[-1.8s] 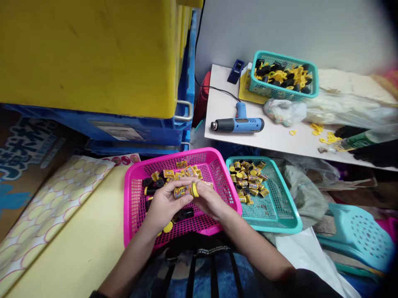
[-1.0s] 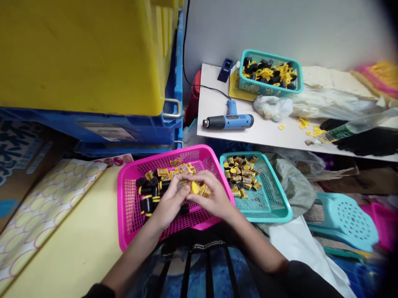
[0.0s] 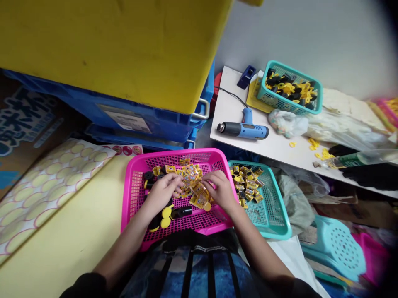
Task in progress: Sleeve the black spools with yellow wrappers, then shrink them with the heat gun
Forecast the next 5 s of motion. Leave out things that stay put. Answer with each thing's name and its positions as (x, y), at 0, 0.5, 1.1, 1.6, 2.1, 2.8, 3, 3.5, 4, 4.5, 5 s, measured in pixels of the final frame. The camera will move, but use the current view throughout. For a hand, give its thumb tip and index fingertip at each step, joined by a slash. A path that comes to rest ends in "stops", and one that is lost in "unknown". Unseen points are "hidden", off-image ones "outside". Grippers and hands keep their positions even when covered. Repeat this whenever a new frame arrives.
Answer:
black spool with yellow cap: (183, 212) (183, 212) (183, 212) (178, 212) (203, 175) (195, 181) (188, 186) (190, 192) (231, 184) hidden hidden
yellow printed wrapper: (199, 184) (194, 182) (190, 178) (178, 177) (183, 184) (188, 183) (182, 186) (188, 191) (230, 184) hidden hidden
left hand: (185, 179)/(185, 181) (196, 189)/(193, 173) (193, 183)/(187, 168) (176, 172)/(174, 171) (179, 180)/(181, 178) (187, 181)/(188, 176) (194, 192)/(191, 178) (201, 200)/(197, 186) (200, 189)/(196, 173) (187, 178)/(187, 176) (189, 183)/(190, 181)
right hand: (202, 182)/(200, 184) (202, 184)/(200, 171) (192, 184)/(194, 172) (187, 220)/(176, 205) (210, 179)/(207, 171) (199, 187)/(198, 176) (197, 191)/(194, 178) (201, 191)/(188, 184) (230, 193)/(231, 180) (197, 191)/(199, 188) (206, 187)/(202, 188)

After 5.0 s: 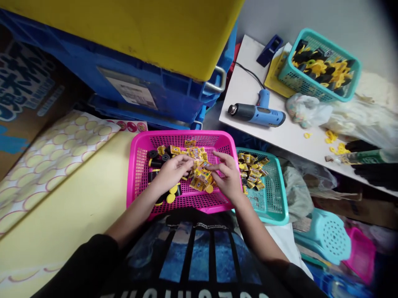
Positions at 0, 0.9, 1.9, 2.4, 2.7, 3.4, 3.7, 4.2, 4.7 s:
black spool with yellow cap: hidden hidden (194, 166) (204, 164) (202, 169) (193, 168) (192, 171) (196, 171) (212, 175)
yellow printed wrapper: (204, 168) (197, 162) (173, 159) (185, 167) (188, 170) (189, 167) (187, 171) (192, 171) (210, 174)
left hand: (195, 163)/(195, 162) (203, 170)/(196, 149) (173, 152)/(172, 150) (185, 161)/(186, 161) (189, 162)/(190, 162) (200, 174)/(197, 162) (200, 178)/(197, 167) (207, 180)/(199, 167) (207, 166)/(208, 170)
right hand: (211, 169)/(207, 170) (202, 163)/(204, 159) (194, 174)/(191, 165) (208, 171)/(209, 160) (208, 175)/(207, 165) (205, 168)/(190, 159) (203, 174)/(193, 163) (208, 172)/(197, 164) (213, 183)/(215, 168)

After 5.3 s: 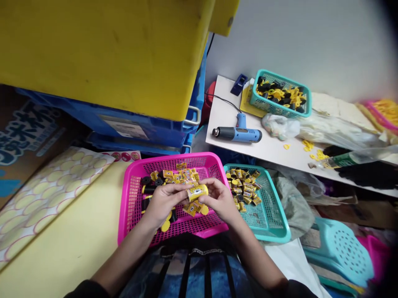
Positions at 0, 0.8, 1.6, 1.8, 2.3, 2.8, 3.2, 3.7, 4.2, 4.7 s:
black spool with yellow cap: (197, 193) (189, 196) hidden hidden hidden hidden hidden hidden hidden hidden
yellow printed wrapper: (197, 193) (188, 196) hidden hidden hidden hidden hidden hidden hidden hidden
black spool with yellow cap: hidden hidden hidden hidden hidden hidden hidden hidden (165, 207) (188, 181)
yellow printed wrapper: hidden hidden hidden hidden hidden (189, 186) (185, 189) (175, 180) (168, 178) (173, 185)
left hand: (190, 192)/(190, 187) (199, 202)/(196, 190) (174, 179)/(175, 176) (176, 183)/(177, 180) (174, 182)/(176, 184) (187, 191)/(184, 180) (183, 187)/(182, 170) (174, 180)/(169, 175) (164, 175)/(165, 173) (172, 186)/(172, 182)
right hand: (197, 201)/(199, 185) (197, 193)/(185, 186) (223, 190)/(224, 185) (192, 201)/(194, 197) (190, 195)/(190, 198) (193, 188)/(190, 189) (184, 198)/(186, 196) (180, 180)/(180, 178) (165, 217)/(163, 216) (194, 182)/(193, 174)

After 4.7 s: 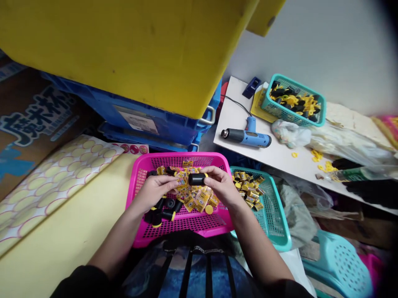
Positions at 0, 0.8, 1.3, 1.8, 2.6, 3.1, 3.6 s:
black spool with yellow cap: (197, 179) (196, 182) (190, 183) (192, 188) (198, 196) (192, 190) (196, 195)
yellow printed wrapper: (182, 181) (184, 182) (183, 184) (188, 189) (197, 196) (189, 189) (194, 195)
left hand: (181, 182)/(180, 179) (192, 185)/(190, 175) (194, 190)/(193, 179) (202, 194)/(199, 183) (208, 203)/(204, 193) (202, 190)/(198, 184) (207, 201)/(206, 193)
right hand: (204, 181)/(202, 173) (199, 184)/(202, 176) (197, 186)/(198, 175) (203, 185)/(190, 180) (210, 192)/(196, 184) (202, 184)/(194, 176) (206, 191)/(192, 184)

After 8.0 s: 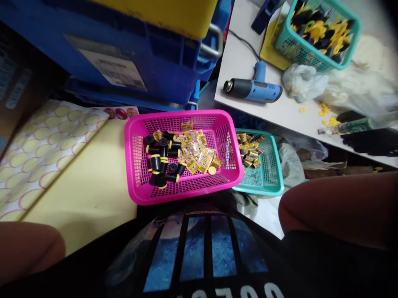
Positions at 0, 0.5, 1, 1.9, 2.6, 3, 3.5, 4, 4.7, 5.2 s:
black spool with yellow cap: hidden hidden hidden hidden hidden hidden hidden (192, 155) (202, 141) (195, 146)
yellow printed wrapper: hidden hidden hidden (197, 147) (204, 137) (200, 143) (179, 138) (174, 147) (185, 141) (189, 148)

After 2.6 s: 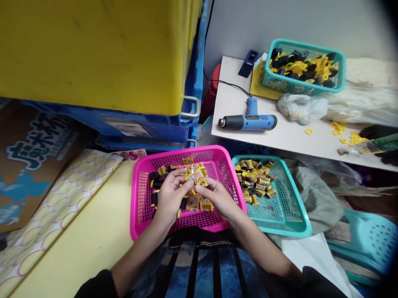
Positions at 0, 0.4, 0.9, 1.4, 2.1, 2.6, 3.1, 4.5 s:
black spool with yellow cap: hidden hidden hidden (188, 192) (192, 182) (186, 187) (186, 194) hidden
yellow printed wrapper: (195, 176) (193, 182) (174, 177) (169, 187) (177, 181) (180, 189) (184, 194) hidden
left hand: (193, 182)/(186, 172) (192, 185)/(185, 172) (172, 177)/(169, 170) (167, 184)/(165, 182) (173, 180)/(174, 178) (189, 193)/(188, 182) (195, 196)/(192, 185) (178, 187)/(182, 188)
right hand: (197, 186)/(197, 186) (193, 188)/(196, 187) (182, 178)/(180, 185) (188, 200)/(185, 189) (198, 181)/(196, 177) (190, 191)/(192, 180) (191, 187)/(186, 182) (195, 184)/(194, 176)

